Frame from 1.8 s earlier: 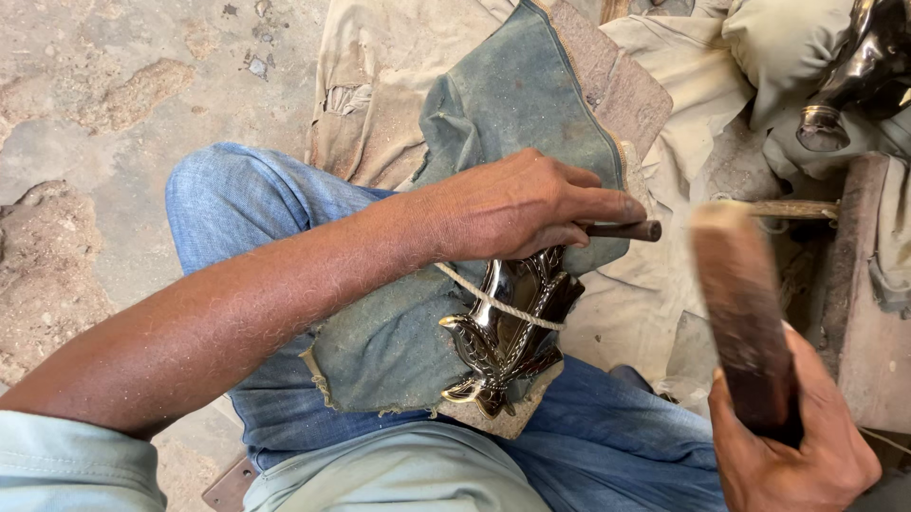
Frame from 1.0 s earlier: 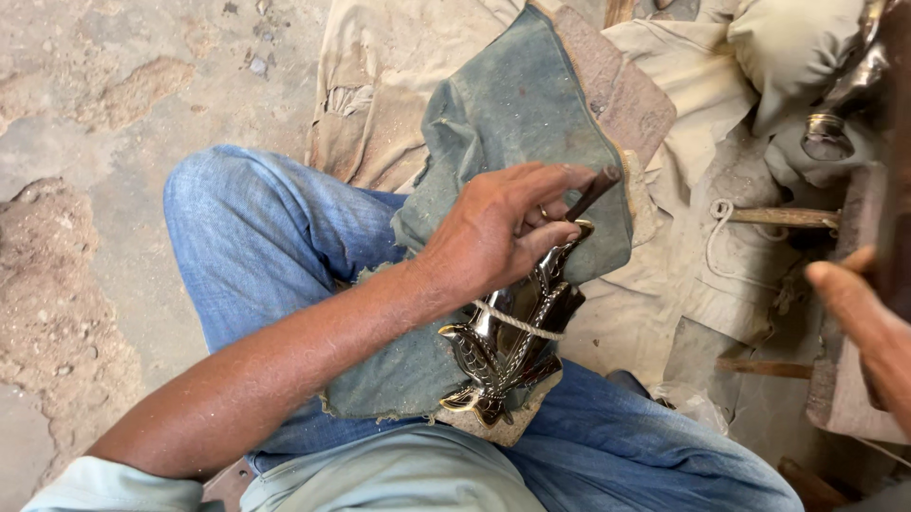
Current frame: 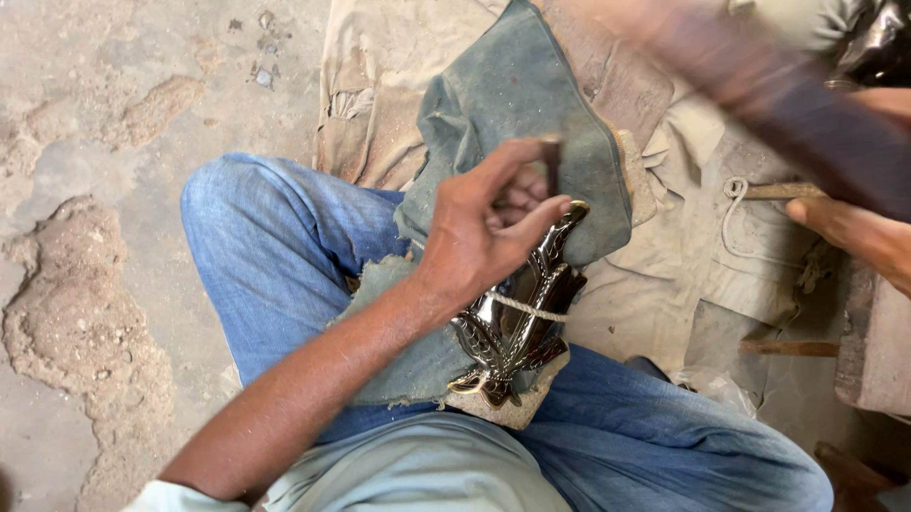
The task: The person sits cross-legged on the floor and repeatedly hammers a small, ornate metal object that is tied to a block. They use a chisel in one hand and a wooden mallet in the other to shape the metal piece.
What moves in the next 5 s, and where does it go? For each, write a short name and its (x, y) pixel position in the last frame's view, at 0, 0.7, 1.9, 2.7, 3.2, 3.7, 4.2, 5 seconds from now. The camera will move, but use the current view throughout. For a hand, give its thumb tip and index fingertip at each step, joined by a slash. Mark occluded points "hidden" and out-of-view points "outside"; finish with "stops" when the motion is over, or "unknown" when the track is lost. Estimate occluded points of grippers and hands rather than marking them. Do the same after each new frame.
small metal chisel: (551, 174) (621, 203) (617, 263) (629, 217) (604, 219) (596, 206) (553, 175) (602, 193)
wooden stick mallet: (776, 102) (758, 264) (714, 364) (767, 387) (762, 286) (833, 229) (847, 250) (814, 244)
left hand: (565, 208)/(557, 144) (594, 229)/(634, 179) (580, 280)/(641, 247) (603, 237)/(664, 208) (578, 243)/(620, 199) (569, 236)/(599, 187) (556, 220)/(555, 163) (578, 224)/(605, 168)
right hand: (796, 219)/(813, 191) (717, 328)/(750, 301) (665, 410)/(693, 395) (663, 370)/(690, 371) (725, 351)/(772, 306) (743, 299)/(754, 303) (788, 167)/(795, 166) (724, 303)/(747, 264)

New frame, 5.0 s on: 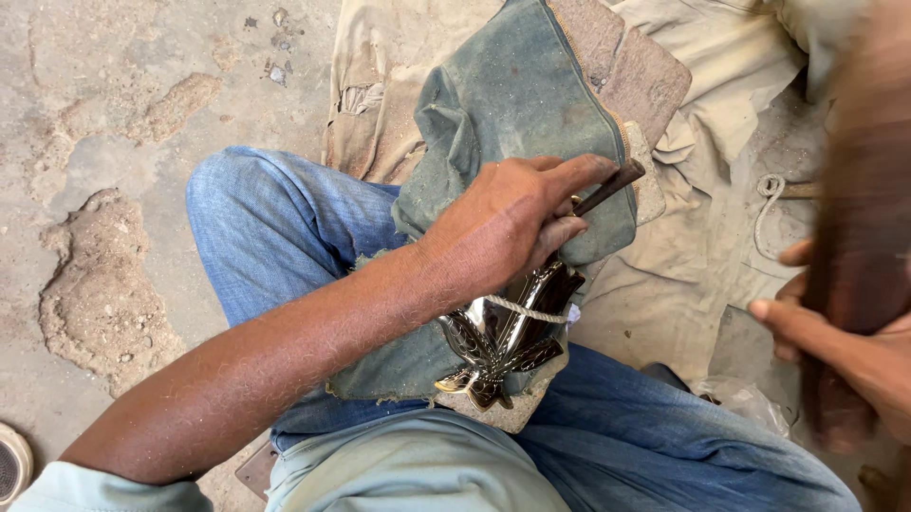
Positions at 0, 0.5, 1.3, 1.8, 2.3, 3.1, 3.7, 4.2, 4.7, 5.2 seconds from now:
small metal chisel: (605, 191) (619, 213) (635, 276) (625, 212) (604, 197) (589, 153) (579, 180) (569, 179) (548, 158) (540, 155)
wooden stick mallet: (861, 249) (823, 257) (777, 419) (776, 424) (831, 240) (823, 270) (838, 277) outside outside (775, 80)
left hand: (579, 224)/(609, 164) (595, 243)/(634, 187) (608, 276)/(678, 257) (605, 236)/(655, 189) (580, 228)/(605, 174) (572, 199)/(594, 123) (573, 214)/(587, 149) (570, 209)/(575, 158) (572, 188)/(535, 177) (567, 180)/(534, 151)
right hand: (753, 311)/(782, 269) (743, 325)/(778, 297) (679, 389)/(698, 395) (673, 384)/(702, 389) (758, 324)/(795, 310) (751, 327)/(798, 289) (827, 353)/(889, 276) (855, 280)/(874, 229) (872, 130)/(853, 49) (889, 138)/(869, 48)

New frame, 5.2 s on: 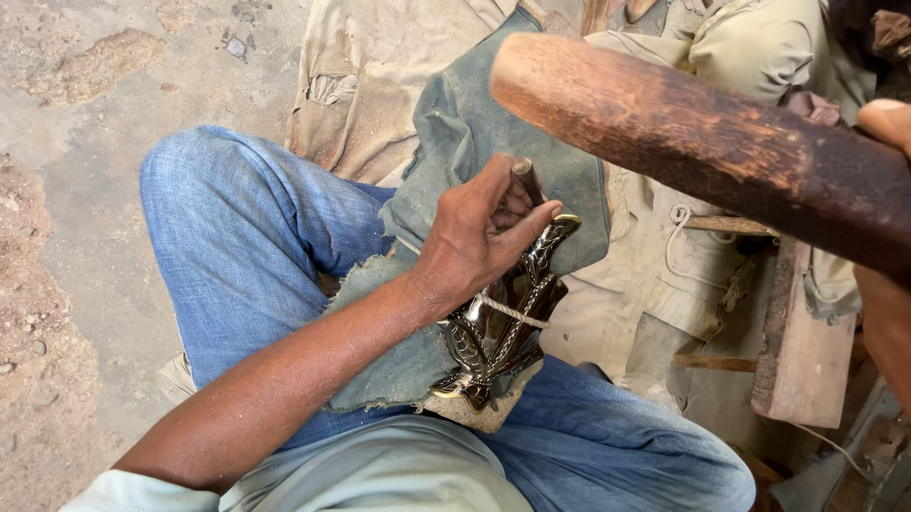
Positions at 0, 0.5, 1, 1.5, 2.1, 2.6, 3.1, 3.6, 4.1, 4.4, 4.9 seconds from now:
small metal chisel: (532, 188) (537, 208) (588, 205) (609, 235) (617, 232) (599, 247) (605, 263) (491, 208) (428, 319) (405, 323) (495, 317)
wooden stick mallet: (726, 149) (717, 234) (838, 338) (732, 367) (746, 356) (663, 333) (740, 440) (628, 394) (545, 421) (522, 437) (519, 435)
left hand: (555, 212)/(527, 183) (554, 225)/(533, 206) (578, 232)/(604, 184) (581, 250)/(633, 213) (591, 253)/(632, 217) (574, 263)/(628, 240) (575, 265)/(626, 250) (491, 242)/(509, 191) (444, 349)/(440, 330) (420, 354)/(407, 340) (496, 352)/(489, 336)
right hand: (803, 204)/(794, 137) (810, 260)/(816, 187) (770, 334)/(785, 331) (638, 395)/(675, 360) (667, 374)/(701, 349) (627, 378)/(663, 365) (649, 382)/(681, 379) (567, 411)/(584, 400) (520, 481)/(530, 453) (507, 492)/(527, 461) (505, 479)/(522, 443)

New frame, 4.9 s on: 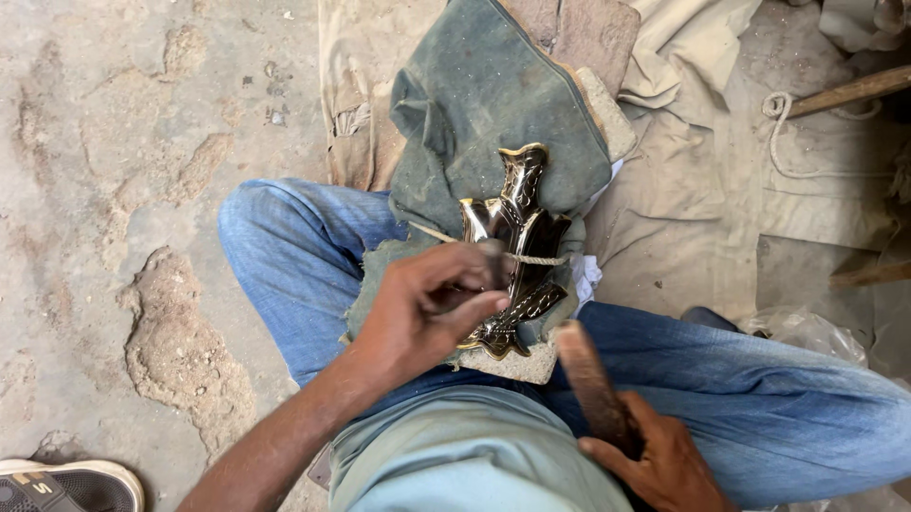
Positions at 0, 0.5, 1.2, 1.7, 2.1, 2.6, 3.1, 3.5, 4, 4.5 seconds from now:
small metal chisel: (492, 266) (492, 219) (457, 302) (434, 280) (473, 273) (563, 335) (579, 348) (575, 355) (575, 353) (566, 350)
wooden stick mallet: (598, 395) (666, 350) (605, 373) (622, 377) (686, 366) (757, 454) (760, 440) (727, 432) (759, 452) (736, 427)
left hand: (500, 302)/(491, 287) (491, 257)/(492, 214) (463, 336)/(463, 305) (450, 321)/(445, 298) (475, 301)/(481, 261) (547, 354)/(597, 325) (544, 349)/(607, 340) (556, 344)/(612, 358) (544, 350)/(612, 346) (535, 352)/(607, 347)
right hand: (585, 441)/(606, 404) (640, 365)/(639, 339) (617, 380)/(633, 347) (599, 421)/(628, 392) (648, 418)/(666, 374) (643, 464)/(689, 422) (660, 458)/(695, 438) (651, 453)/(679, 451) (652, 448)/(676, 450) (652, 442)/(685, 443)

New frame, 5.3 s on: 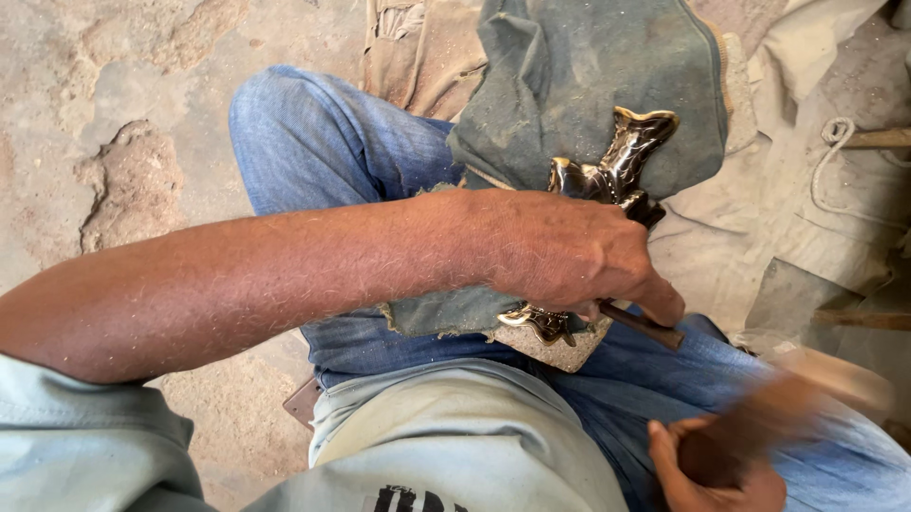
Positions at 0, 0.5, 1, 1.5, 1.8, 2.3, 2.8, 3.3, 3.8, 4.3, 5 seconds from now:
small metal chisel: (639, 324) (639, 313) (636, 314) (639, 307) (631, 306) (629, 300) (625, 296) (613, 290) (617, 241) (696, 272) (685, 267)
wooden stick mallet: (762, 420) (780, 429) (731, 394) (772, 404) (788, 417) (724, 380) (799, 420) (742, 368) (740, 352) (829, 406) (726, 319)
left hand: (601, 320)/(687, 322) (598, 320)/(683, 318) (597, 314)/(676, 313) (588, 311)/(671, 299) (586, 312)/(660, 303) (582, 300)/(624, 294) (571, 303)/(643, 294) (561, 298)/(625, 287) (590, 273)/(632, 228) (631, 281)/(714, 258) (624, 281)/(699, 250)
right hand: (656, 433)/(685, 432) (664, 418)/(695, 421) (670, 411)/(699, 412) (672, 417)/(705, 408) (673, 412)/(702, 413) (675, 407)/(705, 405) (670, 406)/(700, 405) (683, 398)/(710, 401) (651, 379)/(682, 350) (736, 380)/(772, 373) (721, 359)/(745, 335)

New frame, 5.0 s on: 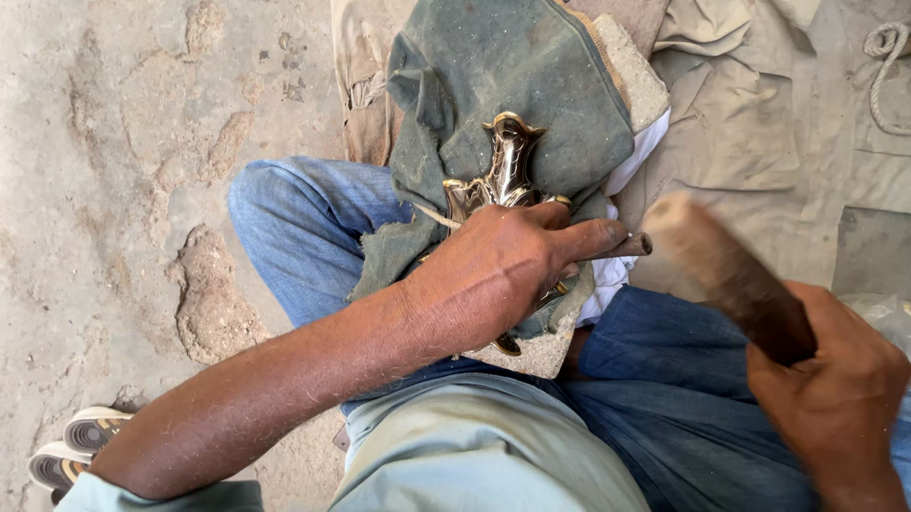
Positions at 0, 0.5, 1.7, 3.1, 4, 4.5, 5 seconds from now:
small metal chisel: (612, 249) (605, 244) (580, 252) (553, 251) (546, 253) (538, 258) (528, 269)
wooden stick mallet: (740, 284) (836, 256) (729, 275) (790, 235) (739, 265) (861, 262) (807, 268)
left hand: (556, 276)/(621, 228) (570, 270)/(617, 214) (559, 281)/(593, 223) (544, 283)/(567, 230) (531, 288)/(553, 227) (525, 291)/(545, 236) (516, 300)/(535, 247)
right hand: (746, 331)/(767, 298) (745, 319)/(765, 275) (752, 331)/(772, 283) (746, 321)/(752, 266) (781, 319)/(787, 261) (805, 319)/(805, 279) (834, 340)/(848, 280)

